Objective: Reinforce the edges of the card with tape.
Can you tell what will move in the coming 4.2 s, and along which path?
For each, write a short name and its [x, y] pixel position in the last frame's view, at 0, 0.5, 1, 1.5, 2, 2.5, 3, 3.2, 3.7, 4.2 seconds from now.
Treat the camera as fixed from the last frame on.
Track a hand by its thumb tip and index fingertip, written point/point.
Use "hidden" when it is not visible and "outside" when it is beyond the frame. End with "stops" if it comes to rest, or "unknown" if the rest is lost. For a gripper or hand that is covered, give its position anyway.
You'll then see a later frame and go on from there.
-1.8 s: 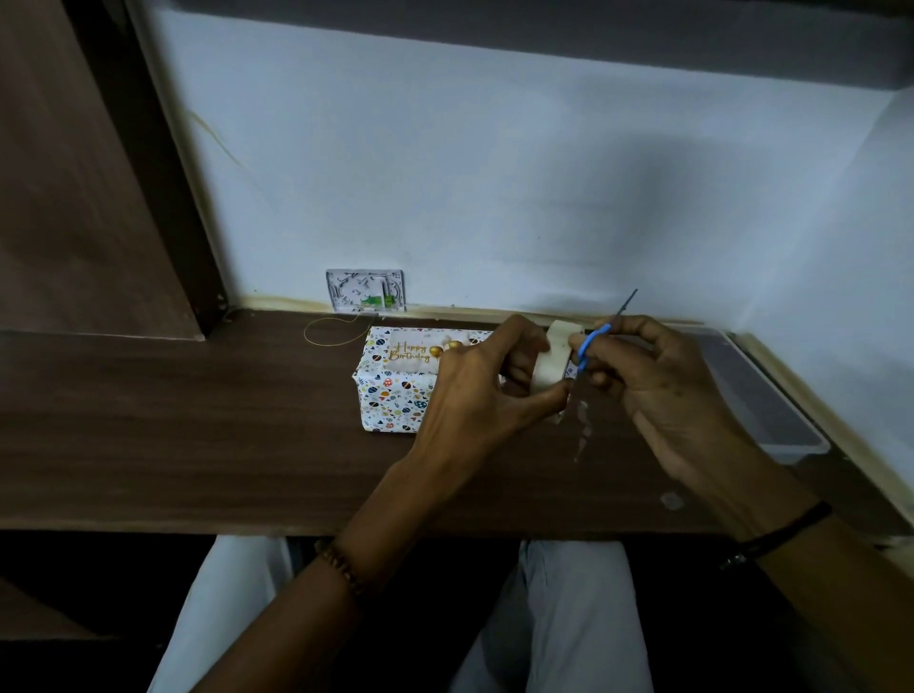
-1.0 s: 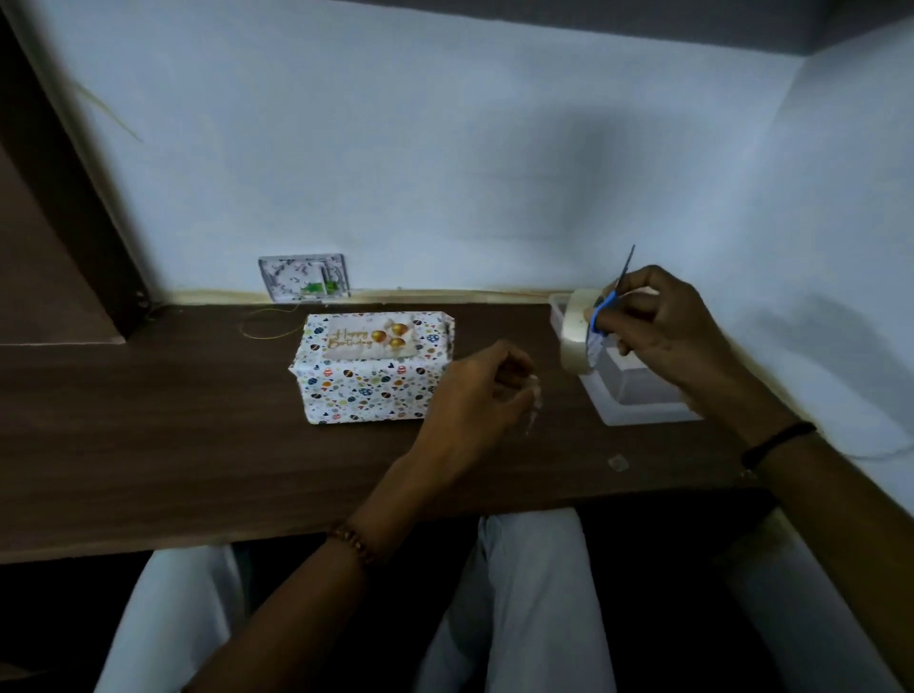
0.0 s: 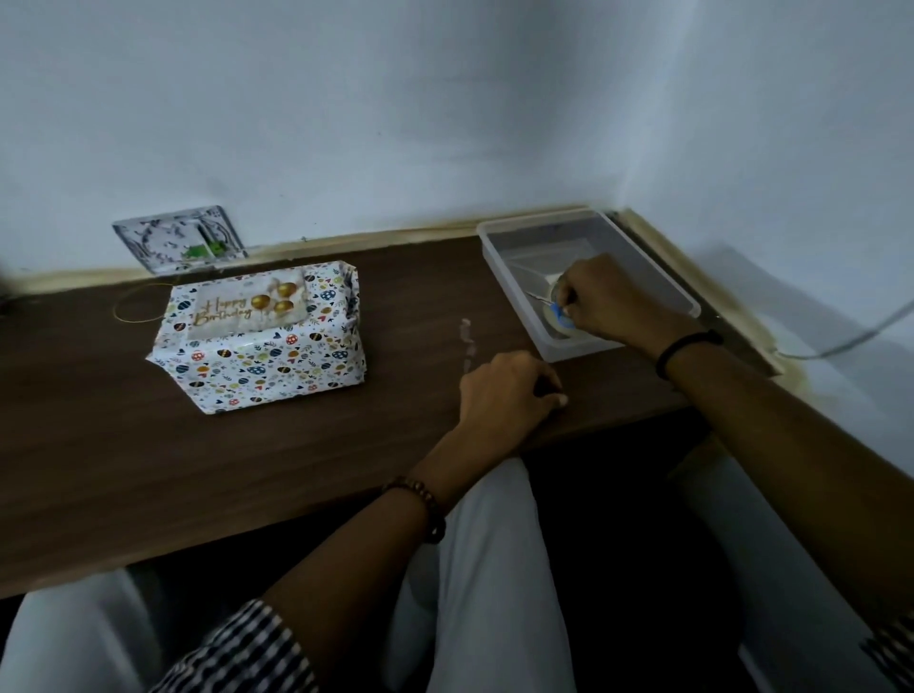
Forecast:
roll of clear tape: [563, 310] [557, 306] [552, 302] [545, 297] stops
small blue-handled scissors: [553, 304] [555, 327] stops
short piece of clear tape: [523, 369] [553, 382] [396, 286] [291, 267] [294, 285] [304, 283] [308, 289] [306, 291] [310, 294] [327, 290]
left hand: [565, 389]/[558, 381] [558, 384]/[554, 384] [383, 282]/[384, 277] [261, 265]/[240, 234] [254, 300]/[265, 280] [265, 327]/[245, 260] [258, 318]/[253, 271] stops
right hand: [570, 312]/[565, 316] [535, 296]/[538, 296] [383, 252]/[388, 282] [293, 245]/[292, 246] [287, 280]/[296, 284] [291, 275]/[303, 281] [293, 286]/[309, 287] [292, 289]/[304, 286] [290, 290]/[307, 277] [313, 268]/[345, 251]

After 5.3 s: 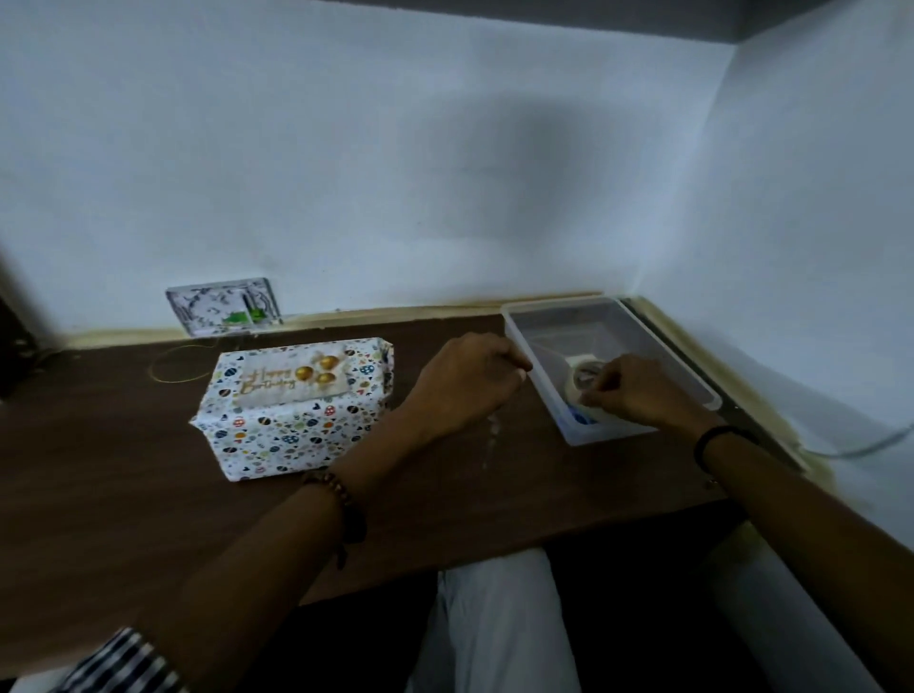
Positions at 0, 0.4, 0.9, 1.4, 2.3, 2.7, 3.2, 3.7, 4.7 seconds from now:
roll of clear tape: [584, 386] [573, 340] [415, 346] [365, 352] [380, 352] [376, 369] [381, 368] [377, 382] [427, 385]
left hand: [520, 369]/[531, 360] [532, 374]/[526, 346] [438, 335]/[453, 324] [376, 327]/[415, 342] [395, 381]/[414, 334] [382, 324]/[412, 337] [369, 341]/[411, 340] [374, 364]/[406, 372] [417, 349]/[442, 331]
right hand: [579, 396]/[597, 407] [571, 343]/[572, 348] [451, 346]/[434, 335] [388, 416]/[379, 380] [410, 409]/[400, 378] [413, 434]/[398, 395] [409, 439]/[399, 390] [420, 448]/[407, 395] [510, 373]/[512, 350]

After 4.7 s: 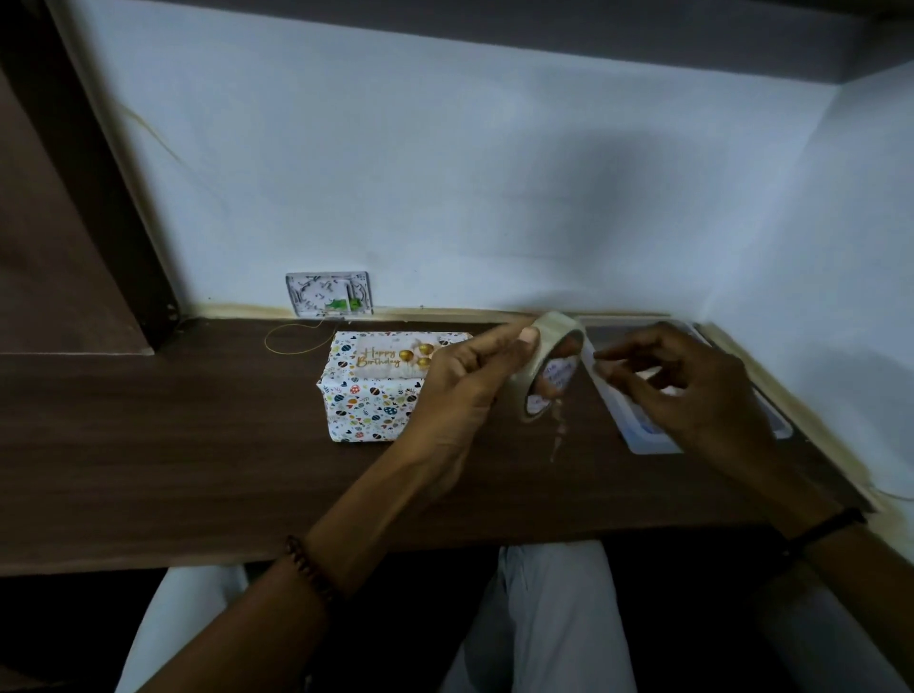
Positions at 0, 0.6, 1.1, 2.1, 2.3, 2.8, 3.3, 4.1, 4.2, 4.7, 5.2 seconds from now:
roll of clear tape: [548, 367] [541, 405] [534, 387] [552, 432] [548, 432] [557, 426] [556, 428] [569, 427] [571, 427] [581, 398] [581, 389]
left hand: [532, 339]/[549, 328] [519, 351]/[533, 314] [516, 377]/[523, 378] [538, 411]/[507, 421] [518, 410]/[502, 427] [530, 429]/[565, 419] [543, 414]/[557, 423] [540, 426]/[538, 397] [536, 432]/[540, 410] [541, 403]/[547, 371] [530, 376]/[529, 358]
right hand: [602, 371]/[605, 352] [553, 395]/[542, 355] [535, 413]/[525, 365] [554, 452]/[537, 393] [561, 460]/[540, 399] [601, 461]/[569, 395] [585, 456]/[557, 388] [579, 452]/[558, 394] [584, 449]/[561, 391] [601, 424]/[581, 364] [586, 415]/[574, 358]

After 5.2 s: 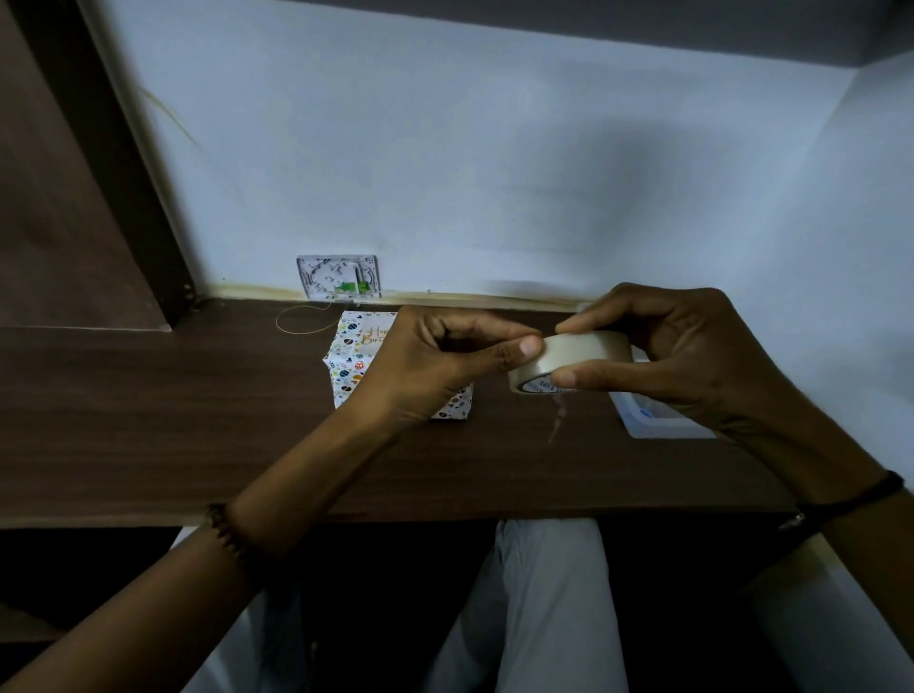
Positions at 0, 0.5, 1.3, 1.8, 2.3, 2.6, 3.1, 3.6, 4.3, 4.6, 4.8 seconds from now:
roll of clear tape: [571, 363] [575, 352] [577, 348] [575, 346] [574, 348] [578, 360] [599, 394] [583, 388] [597, 395] [605, 373] [593, 365]
left hand: [522, 350]/[524, 333] [525, 342]/[525, 346] [516, 324]/[520, 352] [520, 328]/[513, 340] [498, 330]/[485, 339] [504, 336]/[490, 339] [528, 350]/[520, 353] [501, 312]/[492, 329] [519, 311]/[512, 324] [507, 302]/[506, 314] [500, 285]/[506, 286]
right hand: [574, 386]/[565, 333] [553, 372]/[554, 330] [573, 368]/[572, 320] [567, 363]/[571, 317] [579, 360]/[580, 316] [596, 367]/[584, 326] [573, 361]/[553, 356] [607, 340]/[572, 335] [593, 337]/[571, 334] [606, 330]/[584, 320] [598, 330]/[580, 319]

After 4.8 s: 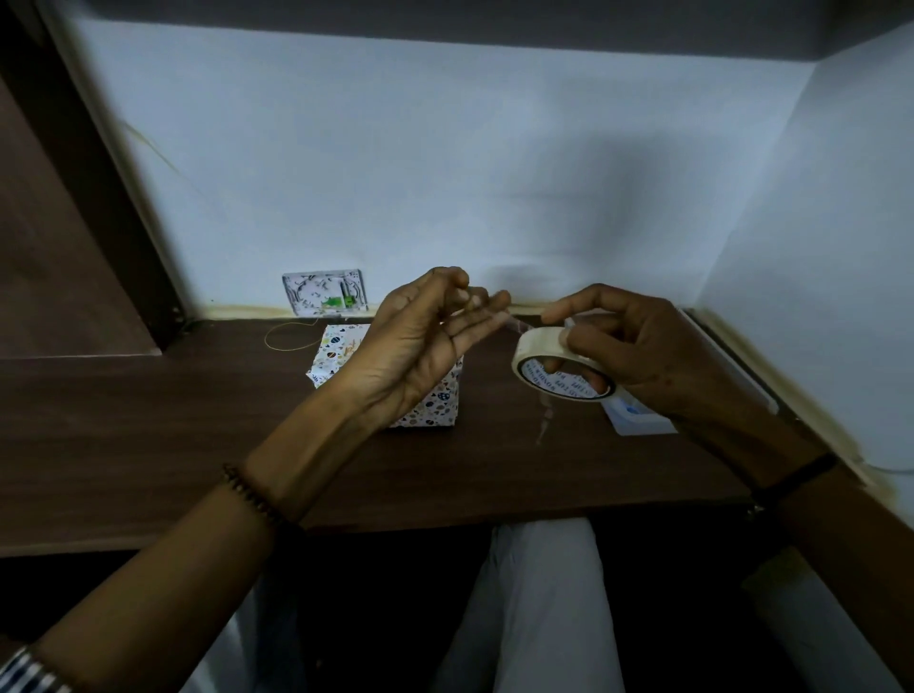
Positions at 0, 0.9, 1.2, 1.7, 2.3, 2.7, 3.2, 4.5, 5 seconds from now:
roll of clear tape: [564, 364] [549, 374] [547, 383] [542, 433] [541, 399] [546, 376] [556, 361] [525, 409] [530, 409]
left hand: [468, 291]/[471, 292] [524, 378]/[514, 380] [518, 357]/[508, 363] [514, 380]/[505, 389] [501, 368]/[489, 376] [497, 336]/[487, 346] [495, 318]/[493, 332] [509, 353]/[503, 371] [514, 354]/[506, 369]
right hand: [567, 330]/[548, 320] [528, 360]/[526, 346] [522, 374]/[521, 350] [514, 396]/[522, 405] [520, 389]/[523, 387] [535, 370]/[530, 363] [553, 359]/[548, 348] [571, 383]/[561, 377] [628, 404]/[631, 406]

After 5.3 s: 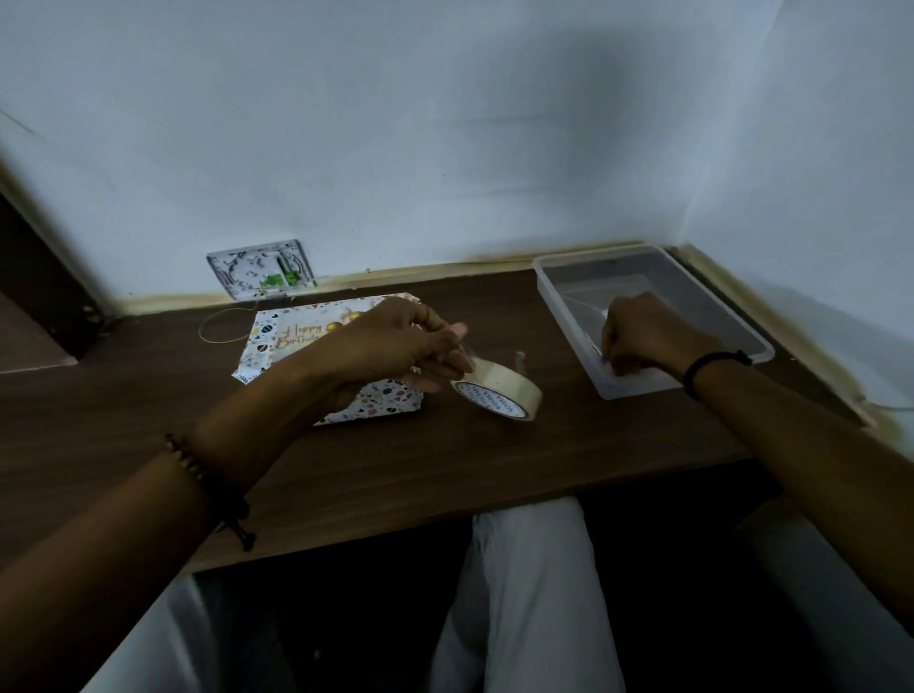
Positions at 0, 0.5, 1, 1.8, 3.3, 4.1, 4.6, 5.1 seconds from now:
roll of clear tape: [497, 389] [495, 392] [493, 392] [485, 412] [493, 400] [512, 424] [600, 334] hidden
small blue-handled scissors: hidden [613, 328] [540, 366] [538, 375] [533, 362] [544, 373] [636, 243] [618, 281]
short piece of clear tape: hidden hidden hidden hidden hidden [508, 361] [513, 296] [518, 309]
left hand: [467, 327]/[462, 349] [456, 332]/[452, 349] [474, 323]/[466, 331] [507, 324]/[487, 327] [502, 314]/[489, 319] [497, 345]/[492, 357] [498, 284]/[505, 308] [504, 291]/[524, 310]
right hand: [610, 366]/[612, 347] [608, 336]/[613, 334] [546, 386]/[533, 354] [544, 399]/[537, 360] [538, 374]/[519, 345] [528, 383]/[523, 371] [615, 256]/[620, 253] [635, 307]/[628, 276]

